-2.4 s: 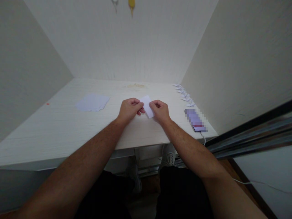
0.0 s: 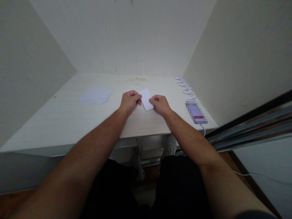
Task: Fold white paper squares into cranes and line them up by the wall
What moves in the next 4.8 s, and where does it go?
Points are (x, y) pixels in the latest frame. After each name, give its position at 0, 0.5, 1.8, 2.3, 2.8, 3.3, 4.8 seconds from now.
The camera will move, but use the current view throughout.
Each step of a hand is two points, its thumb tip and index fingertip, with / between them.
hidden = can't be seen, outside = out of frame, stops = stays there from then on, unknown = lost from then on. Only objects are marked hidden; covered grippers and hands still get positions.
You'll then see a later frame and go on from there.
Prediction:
folded white paper square: (146, 99) (143, 97) (137, 101) (141, 105) (134, 99) (136, 106) (145, 105)
left hand: (142, 96)/(139, 98) (138, 94)/(135, 95) (136, 93)/(134, 93) (145, 97)/(141, 99) (132, 89)/(128, 91) (140, 96)/(138, 97) (143, 101)/(142, 100)
right hand: (148, 99)/(151, 102) (148, 98)/(151, 105) (142, 99)/(143, 103) (144, 99)/(145, 104) (146, 100)/(145, 101) (141, 107)/(139, 107) (145, 99)/(147, 100)

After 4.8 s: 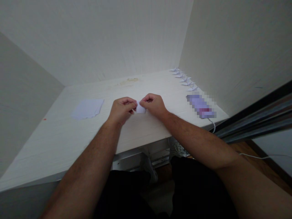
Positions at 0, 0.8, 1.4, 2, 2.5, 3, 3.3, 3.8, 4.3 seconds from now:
folded white paper square: (141, 108) (142, 109) (141, 109) (139, 109) (140, 104) (140, 104) (139, 106) (138, 103) (137, 101)
left hand: (138, 104)/(137, 104) (139, 105)/(138, 105) (139, 106)/(138, 105) (136, 103)/(136, 104) (136, 100)/(136, 101) (136, 99)/(135, 101) (136, 100)/(136, 102) (132, 99)/(132, 101) (132, 99)/(131, 100)

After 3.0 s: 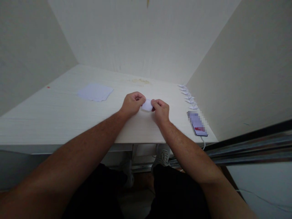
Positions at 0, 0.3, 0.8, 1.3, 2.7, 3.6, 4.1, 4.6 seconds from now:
folded white paper square: (147, 105) (146, 106) (145, 103) (145, 102) (142, 111) (143, 106) (145, 105) (146, 106)
right hand: (152, 99)/(152, 107) (150, 101)/(152, 108) (146, 102)/(148, 108) (149, 101)/(149, 107) (145, 105)/(148, 111) (147, 102)/(152, 111) (149, 100)/(150, 108) (150, 99)/(151, 107)

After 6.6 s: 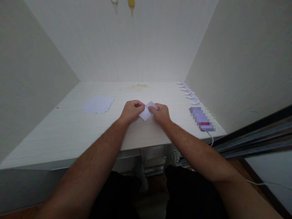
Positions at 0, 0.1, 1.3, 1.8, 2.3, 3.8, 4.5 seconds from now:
right hand: (149, 107)/(148, 110) (149, 107)/(148, 110) (149, 111)/(146, 110) (151, 112)/(149, 110) (151, 112)/(148, 111) (148, 110)/(150, 111) (152, 105)/(154, 106)

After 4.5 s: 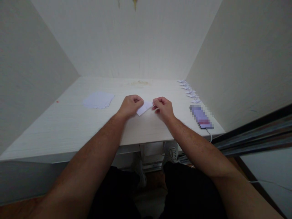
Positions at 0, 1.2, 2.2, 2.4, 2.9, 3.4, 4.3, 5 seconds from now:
folded white paper square: (145, 108) (145, 111) (146, 107) (146, 108) (147, 112) (145, 103) (146, 103) (152, 107)
left hand: (143, 102)/(142, 104) (148, 106)/(146, 106) (146, 103)/(144, 104) (146, 104)/(144, 104) (149, 108)/(146, 108) (145, 103)/(140, 103) (147, 106)/(145, 104) (149, 107)/(148, 106)
right hand: (153, 101)/(154, 103) (151, 106)/(152, 108) (152, 101)/(155, 105) (152, 101)/(156, 105) (151, 101)/(155, 103) (148, 111)/(148, 105) (148, 105)/(151, 106) (150, 104)/(153, 104)

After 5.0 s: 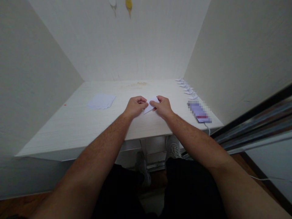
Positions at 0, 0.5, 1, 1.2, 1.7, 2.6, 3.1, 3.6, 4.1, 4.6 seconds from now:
folded white paper square: (151, 105) (149, 107) (147, 109) (146, 110) stops
right hand: (149, 102)/(152, 102) (149, 105)/(152, 108) (148, 105)/(146, 105) (148, 106)/(146, 106) (149, 107)/(148, 106) (148, 106)/(149, 106) (148, 108)/(149, 108) stops

